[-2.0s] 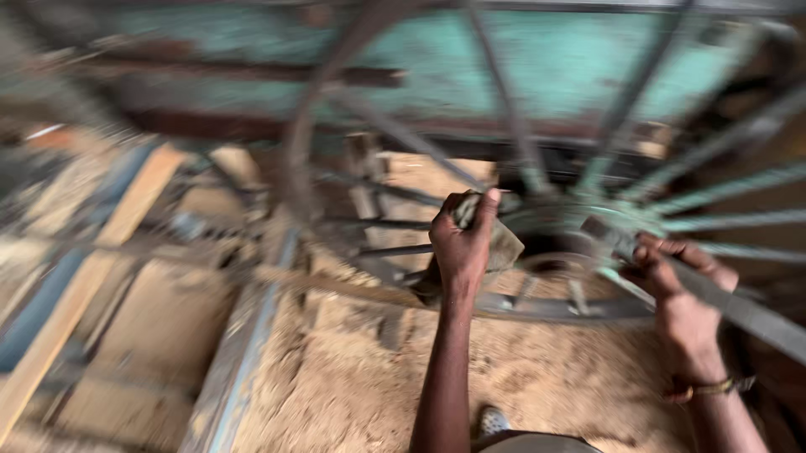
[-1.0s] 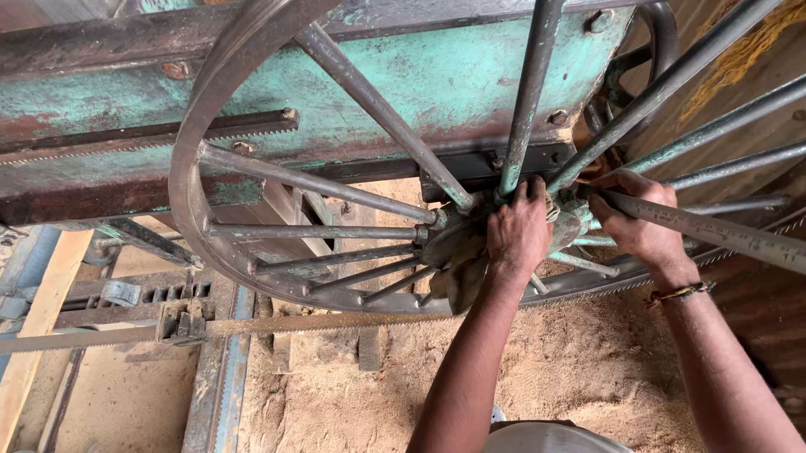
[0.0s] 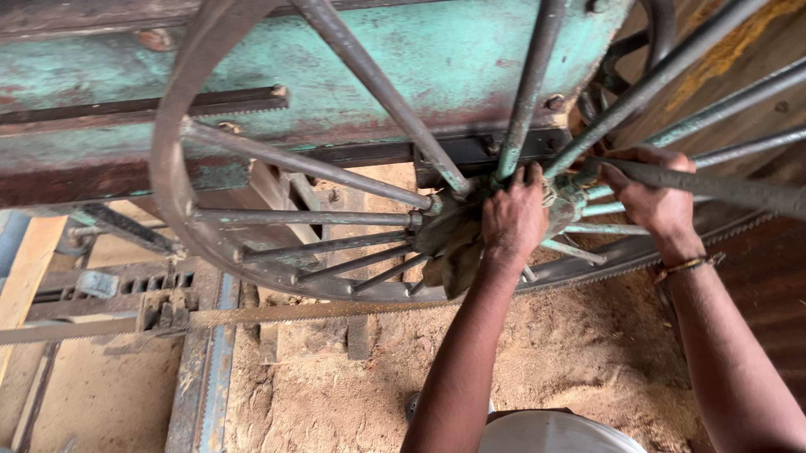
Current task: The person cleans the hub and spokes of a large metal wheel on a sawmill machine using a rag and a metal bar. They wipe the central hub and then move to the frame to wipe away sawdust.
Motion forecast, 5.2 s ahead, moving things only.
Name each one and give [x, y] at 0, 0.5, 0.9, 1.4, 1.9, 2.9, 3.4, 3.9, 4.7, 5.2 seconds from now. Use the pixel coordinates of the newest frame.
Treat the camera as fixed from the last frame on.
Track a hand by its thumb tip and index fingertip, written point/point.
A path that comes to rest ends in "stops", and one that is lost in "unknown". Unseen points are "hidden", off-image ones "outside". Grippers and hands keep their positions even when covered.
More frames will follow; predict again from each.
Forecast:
long flat steel ruler: [712, 186] [732, 176] [718, 191] [680, 280] [707, 249] [718, 155] [735, 169] [734, 217] [693, 159] [692, 150]
left hand: [543, 211]/[532, 163] [544, 215]/[533, 169] [537, 219]/[530, 175] [543, 220]/[530, 176] [531, 222]/[530, 176] [522, 223]/[524, 178] [523, 226]/[524, 178] stops
right hand: [611, 167]/[610, 159] [599, 172]/[594, 170] [593, 182]/[587, 178] [585, 190]/[584, 191] [606, 189]/[606, 178] [595, 180]/[585, 178] [593, 185]/[584, 178] [620, 214]/[611, 202] [595, 195]/[597, 194] [594, 201]/[595, 201]

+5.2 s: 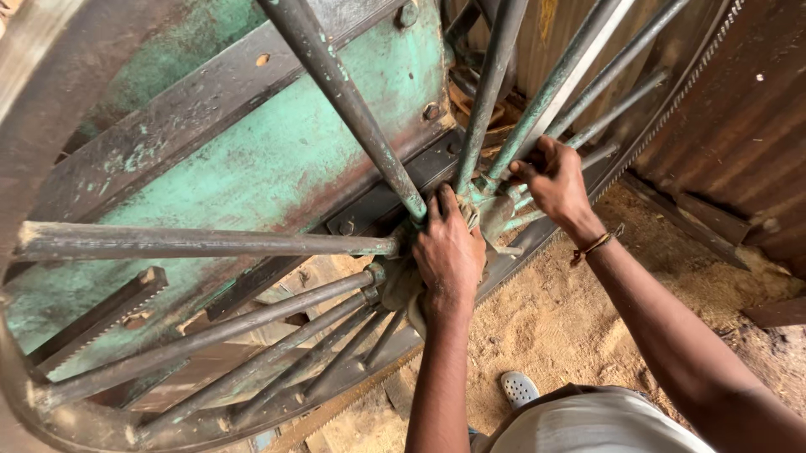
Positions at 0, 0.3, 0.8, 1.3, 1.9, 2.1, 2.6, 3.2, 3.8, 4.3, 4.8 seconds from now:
long flat steel ruler: [579, 70] [585, 71] [575, 76] [560, 84] [633, 217] [630, 236] [648, 220] [624, 235] [639, 224] [635, 232] [621, 252]
left hand: [471, 226]/[439, 185] [468, 223]/[436, 181] [461, 222]/[435, 183] [465, 224]/[436, 184] [467, 227]/[436, 185] [464, 222]/[435, 181] [462, 225]/[438, 182] [462, 224]/[435, 181] [461, 229]/[435, 185] [458, 231]/[434, 188] [456, 234]/[434, 191]
right hand: [519, 165]/[519, 164] [521, 165]/[522, 165] [509, 167]/[515, 173] [503, 165]/[514, 177] [487, 167]/[489, 165] [500, 174]/[503, 175] [541, 170]/[545, 165] [522, 182]/[520, 181] [522, 175]/[527, 177] [517, 177]/[519, 175] [518, 189]/[518, 190]

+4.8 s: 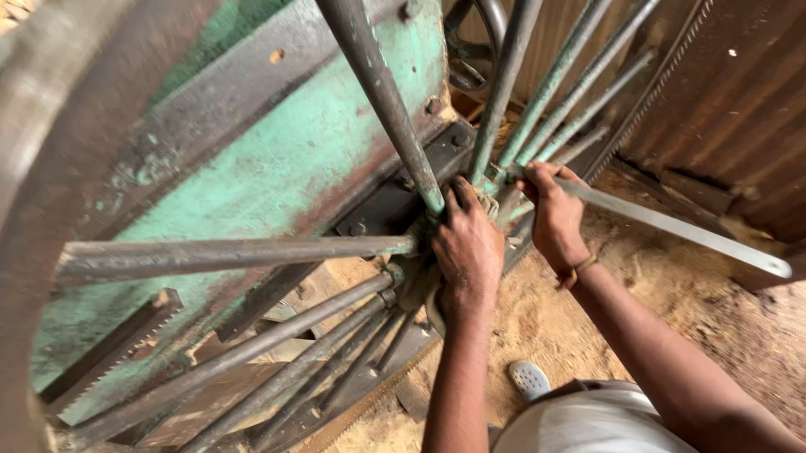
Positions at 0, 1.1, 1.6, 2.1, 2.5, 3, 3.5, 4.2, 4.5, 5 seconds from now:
long flat steel ruler: [652, 219] [629, 203] [635, 196] [638, 182] [641, 188] [649, 169] [550, 59] [531, 41] [609, 41] [678, 212]
left hand: [480, 221]/[453, 180] [473, 217]/[450, 179] [479, 214]/[452, 179] [475, 218]/[448, 176] [474, 212]/[447, 173] [472, 205]/[450, 168] [471, 201]/[449, 167] [468, 206]/[445, 167] [468, 203]/[447, 164] [476, 203]/[454, 162]
right hand: [537, 168]/[537, 169] [530, 173]/[526, 172] [528, 160]/[524, 158] [526, 154]/[524, 156] [534, 157]/[531, 158] [509, 147]/[509, 141] [485, 148]/[474, 141] [506, 141]/[494, 137] [517, 147]/[508, 140] [540, 176]/[522, 152]

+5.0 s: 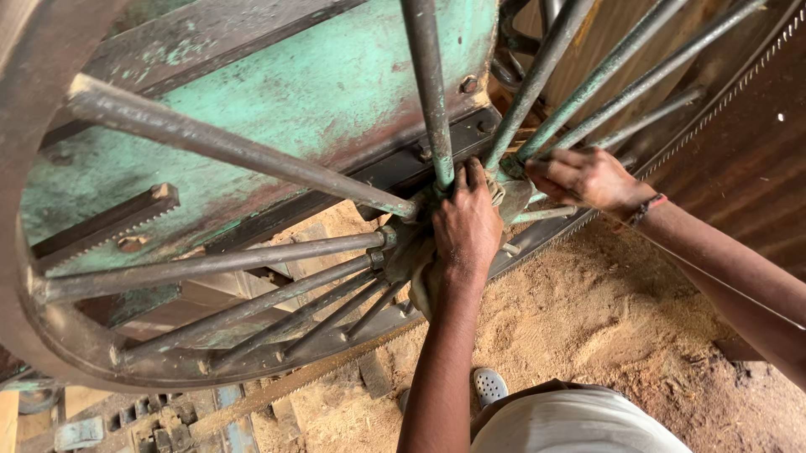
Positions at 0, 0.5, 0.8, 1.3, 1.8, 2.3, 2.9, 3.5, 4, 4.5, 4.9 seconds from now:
long flat steel ruler: [674, 255] [656, 229] [671, 216] [685, 159] [688, 197] [684, 223] [682, 222] [647, 72] [646, 74] [669, 78] [686, 74]
right hand: [550, 192]/[538, 165] [546, 159]/[544, 161] [531, 149]/[534, 145] [568, 160]/[561, 156] [556, 156]/[554, 147] [565, 175]/[565, 179] [561, 170]/[563, 187] [548, 136]/[537, 121] [551, 144]/[545, 136] [556, 149]/[567, 122] [552, 147]/[555, 127]

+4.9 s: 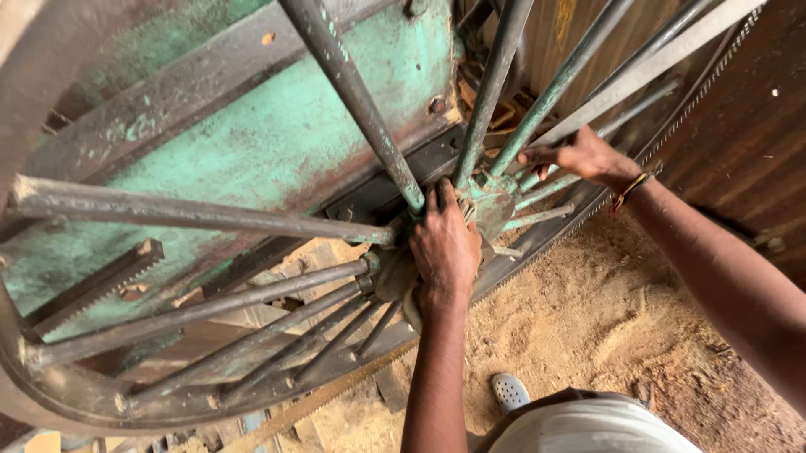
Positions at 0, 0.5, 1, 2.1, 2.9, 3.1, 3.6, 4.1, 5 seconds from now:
long flat steel ruler: [642, 72] [611, 74] [672, 143] [653, 124] [617, 231] [605, 223] [606, 236] [604, 238] [647, 224]
right hand: [522, 155]/[525, 134] [521, 158]/[519, 153] [541, 157]/[530, 152] [540, 167]/[536, 164] [551, 191]/[546, 185] [538, 186]/[533, 180] [543, 190]/[540, 185] [537, 192]/[530, 187] [532, 177]/[532, 172]

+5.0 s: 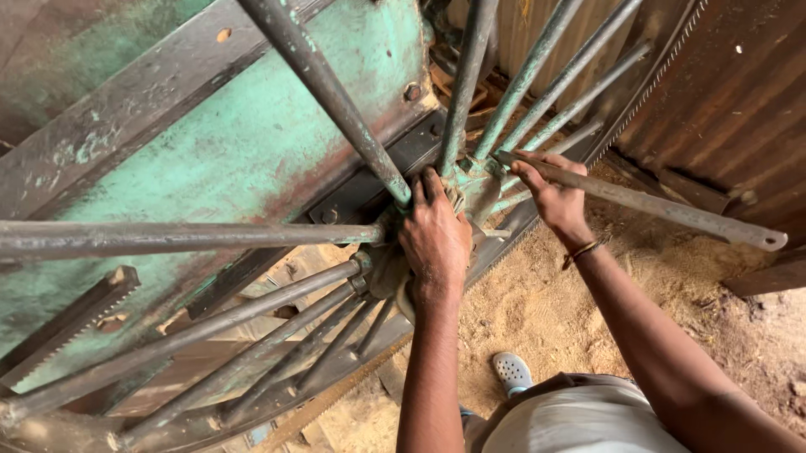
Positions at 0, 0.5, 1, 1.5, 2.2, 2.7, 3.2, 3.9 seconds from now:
long flat steel ruler: [642, 201] [649, 209] [637, 125] [658, 166] [648, 155] [631, 105] [624, 87] [600, 103]
right hand: [522, 161]/[522, 156] [526, 174]/[524, 176] [516, 161]/[508, 151] [528, 180]/[520, 178] [519, 173]/[523, 176] [521, 183]/[514, 171] [498, 164]/[498, 165] [493, 203]/[491, 202]

